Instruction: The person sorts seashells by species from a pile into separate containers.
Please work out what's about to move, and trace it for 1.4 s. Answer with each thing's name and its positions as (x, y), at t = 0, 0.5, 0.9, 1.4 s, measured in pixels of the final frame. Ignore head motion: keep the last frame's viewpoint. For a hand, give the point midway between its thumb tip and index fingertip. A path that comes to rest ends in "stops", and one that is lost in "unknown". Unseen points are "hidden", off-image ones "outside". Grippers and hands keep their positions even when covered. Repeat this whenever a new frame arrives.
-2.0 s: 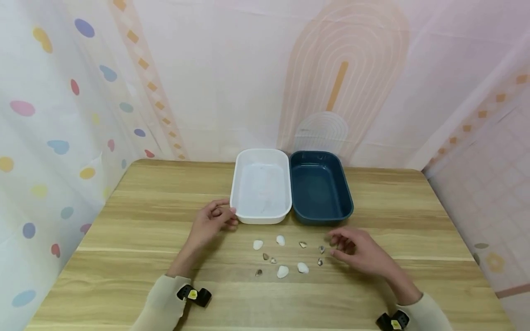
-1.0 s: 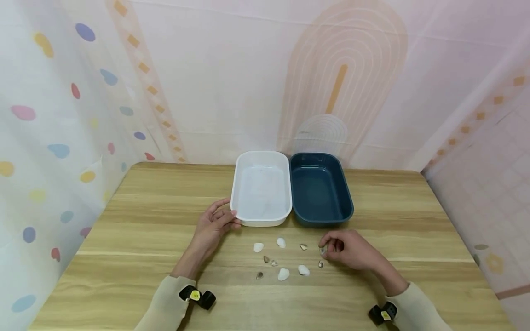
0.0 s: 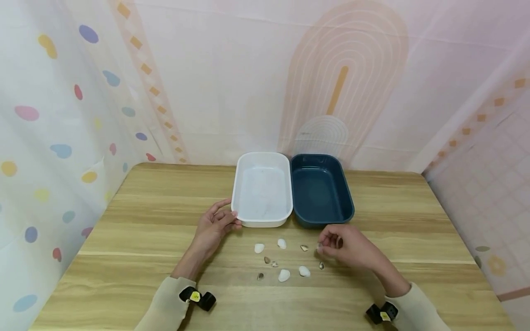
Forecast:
small gray spiral shell: (320, 246) (312, 237) (304, 225) (293, 211)
right hand: (306, 247) (299, 237) (291, 226) (281, 212)

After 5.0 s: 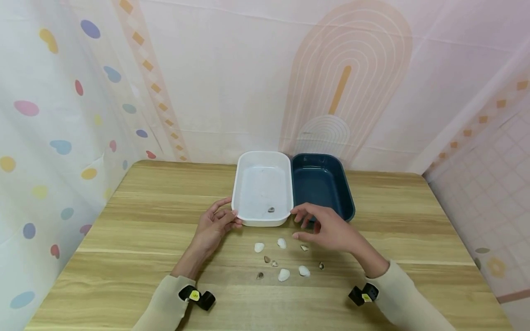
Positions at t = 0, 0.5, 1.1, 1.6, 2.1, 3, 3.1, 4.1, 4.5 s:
small cream pointed conch shell: (304, 247) (304, 247) (304, 247) (304, 247) (304, 248) (299, 232) (298, 230) (286, 204) (279, 195)
right hand: (279, 224) (288, 239) (293, 250) (292, 248) (292, 248) (287, 232) (286, 231) (274, 205) (267, 196)

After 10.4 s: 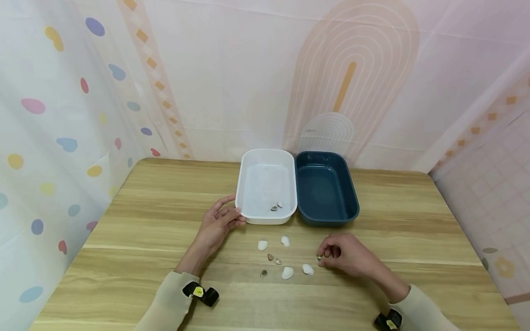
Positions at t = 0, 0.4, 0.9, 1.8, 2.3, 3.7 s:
small brown and white spiral shell: (320, 257) (321, 258) (322, 254) (316, 245) (310, 226) (289, 188)
right hand: (306, 259) (307, 258) (308, 253) (305, 245) (298, 228) (277, 189)

